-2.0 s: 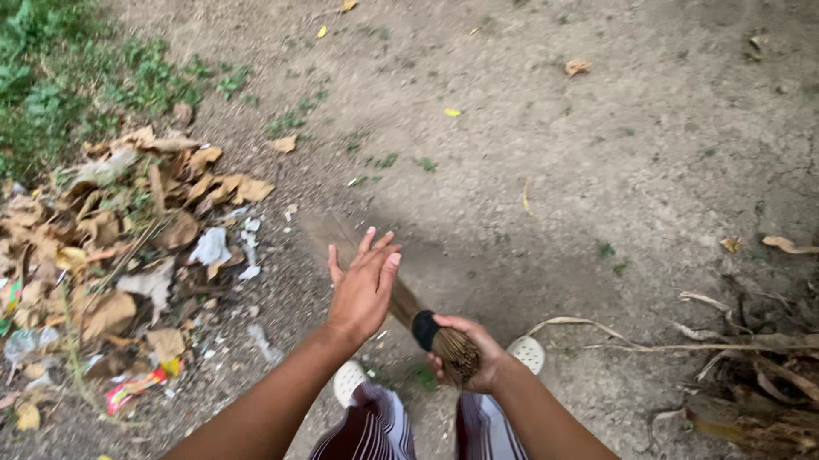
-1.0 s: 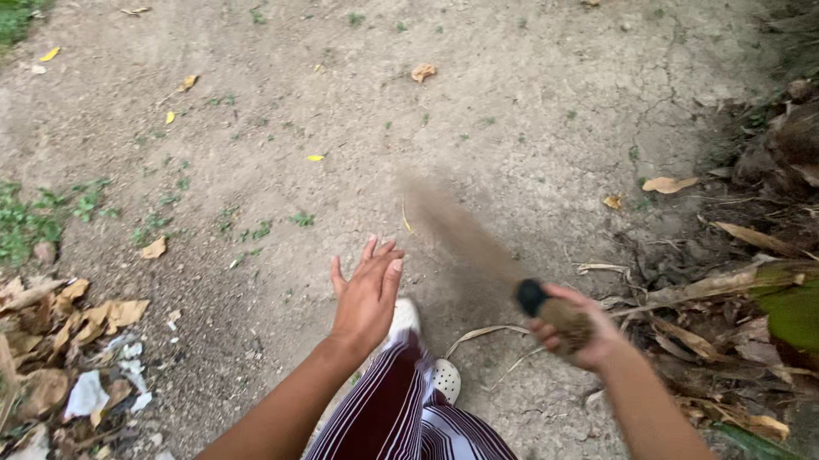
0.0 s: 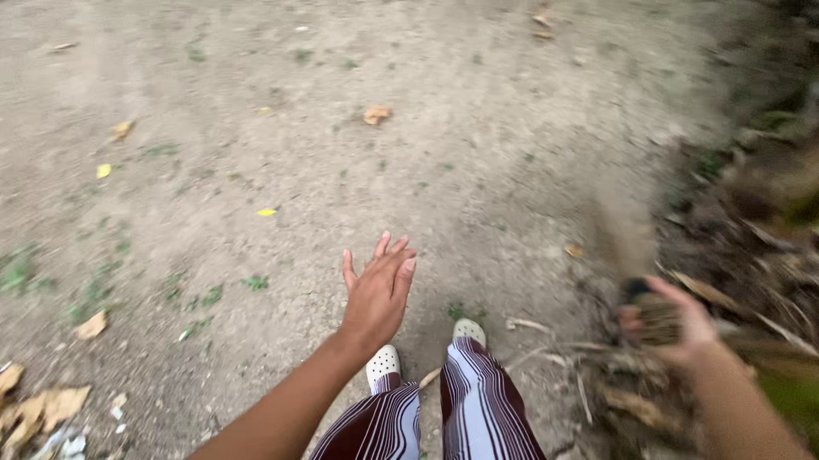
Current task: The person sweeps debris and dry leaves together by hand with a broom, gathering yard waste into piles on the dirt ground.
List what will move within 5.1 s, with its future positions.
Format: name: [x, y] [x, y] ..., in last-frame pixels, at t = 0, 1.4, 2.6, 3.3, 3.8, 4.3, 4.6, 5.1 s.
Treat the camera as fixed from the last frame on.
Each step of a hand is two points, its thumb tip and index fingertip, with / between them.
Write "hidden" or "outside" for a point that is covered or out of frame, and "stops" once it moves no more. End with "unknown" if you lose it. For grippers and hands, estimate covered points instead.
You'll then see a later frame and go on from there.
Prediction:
stick broom with black band: [631, 268] [467, 201] [606, 214] [616, 168] [409, 157] [258, 210] [188, 230] [202, 223]
large flat tan leaf: hidden [350, 200] [235, 299] stops
left hand: [410, 265]/[413, 257] [300, 304]/[306, 294] [423, 222]/[421, 217] [477, 187]/[471, 186] [315, 188]/[322, 187] [155, 243]/[172, 242] [99, 278]/[120, 275] [113, 248]/[130, 251]
right hand: [654, 285]/[641, 303] [515, 196]/[512, 219] [630, 221]/[630, 239] [665, 177]/[647, 201] [456, 144]/[456, 172] [261, 200]/[269, 215] [203, 233]/[214, 253] [229, 215]/[256, 224]

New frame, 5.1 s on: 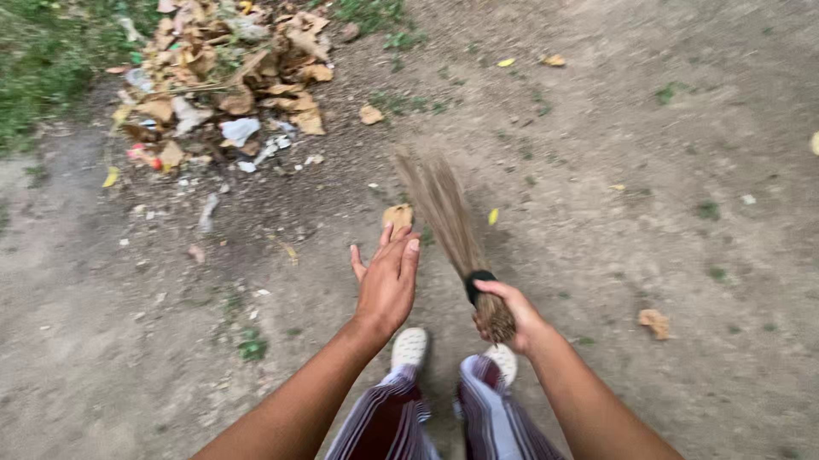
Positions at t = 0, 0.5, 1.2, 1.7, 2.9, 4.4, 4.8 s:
stick broom with black band: [465, 253] [684, 332] [527, 260] [371, 150] [333, 121] [150, 255] [191, 194]
large flat tan leaf: [398, 217] [398, 217] [398, 217] [315, 161] [284, 147] stops
left hand: [414, 244]/[418, 236] [544, 253]/[539, 245] [427, 193]/[429, 189] [289, 204]/[295, 206] [250, 186]/[250, 197] [44, 355]/[69, 352] [27, 357]/[52, 355]
right hand: [478, 282]/[476, 302] [699, 332]/[681, 333] [534, 242]/[523, 251] [383, 152]/[388, 178] [332, 100]/[347, 114] [160, 258]/[178, 268] [187, 194]/[204, 197]

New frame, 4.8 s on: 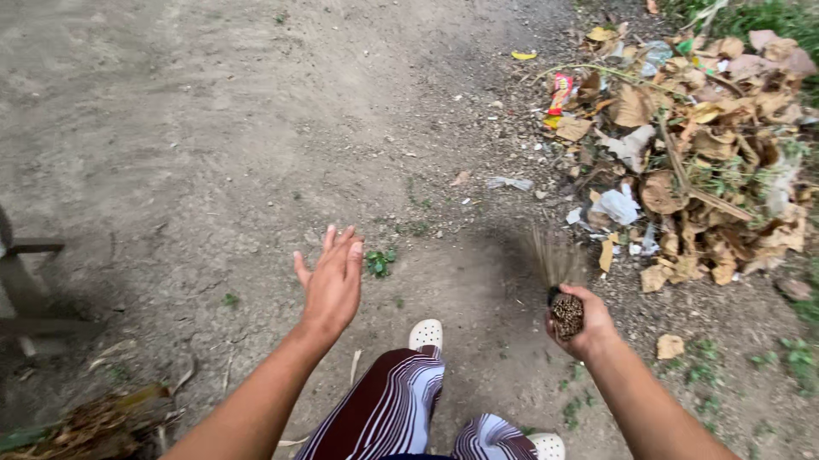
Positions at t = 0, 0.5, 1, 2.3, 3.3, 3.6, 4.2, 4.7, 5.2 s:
stick broom with black band: [557, 284] [443, 229] [545, 279] outside outside outside outside outside outside
small yellow leaf: outside outside outside outside outside outside [805, 310] [754, 291] [754, 291]
small rounded tan leaf: [669, 346] [669, 346] [669, 346] [669, 346] [640, 291] [609, 266] stops
left hand: [357, 248]/[360, 241] [366, 234]/[369, 227] [433, 237]/[435, 233] outside/[793, 344] outside outside outside outside outside
right hand: [557, 286]/[555, 294] [467, 217]/[450, 232] [550, 303]/[536, 313] outside outside outside outside outside outside

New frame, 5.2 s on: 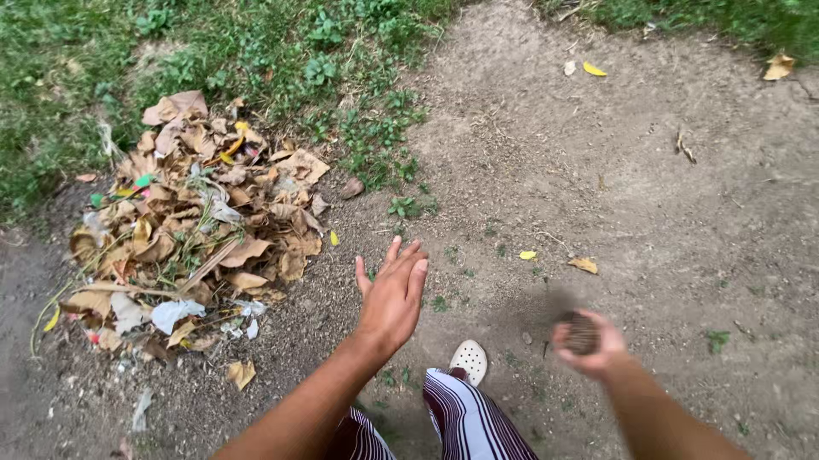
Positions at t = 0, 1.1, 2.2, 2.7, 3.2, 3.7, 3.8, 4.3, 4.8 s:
stick broom with black band: [563, 322] [550, 281] [539, 233] [387, 166] [462, 102] [440, 77] [492, 60] [480, 80] [556, 38]
small yellow leaf: [527, 254] [527, 254] [527, 254] [527, 254] [527, 254] [527, 254] [394, 128] [400, 129] [400, 129]
small pointed orange leaf: [584, 264] [346, 211] hidden hidden hidden hidden hidden hidden hidden
left hand: [419, 262]/[424, 255] [417, 264]/[415, 257] [401, 186]/[403, 185] [327, 126]/[332, 136] [320, 113]/[322, 124] [414, 67]/[400, 83] [432, 42]/[420, 61] [455, 16]/[441, 37] [480, 7]/[463, 23]
right hand: [580, 316]/[568, 324] [599, 299]/[576, 316] [549, 230]/[545, 248] [399, 158]/[400, 176] [460, 89]/[459, 103] [482, 60]/[487, 85] [527, 45]/[527, 69] [484, 70]/[490, 79] [583, 25]/[578, 44]

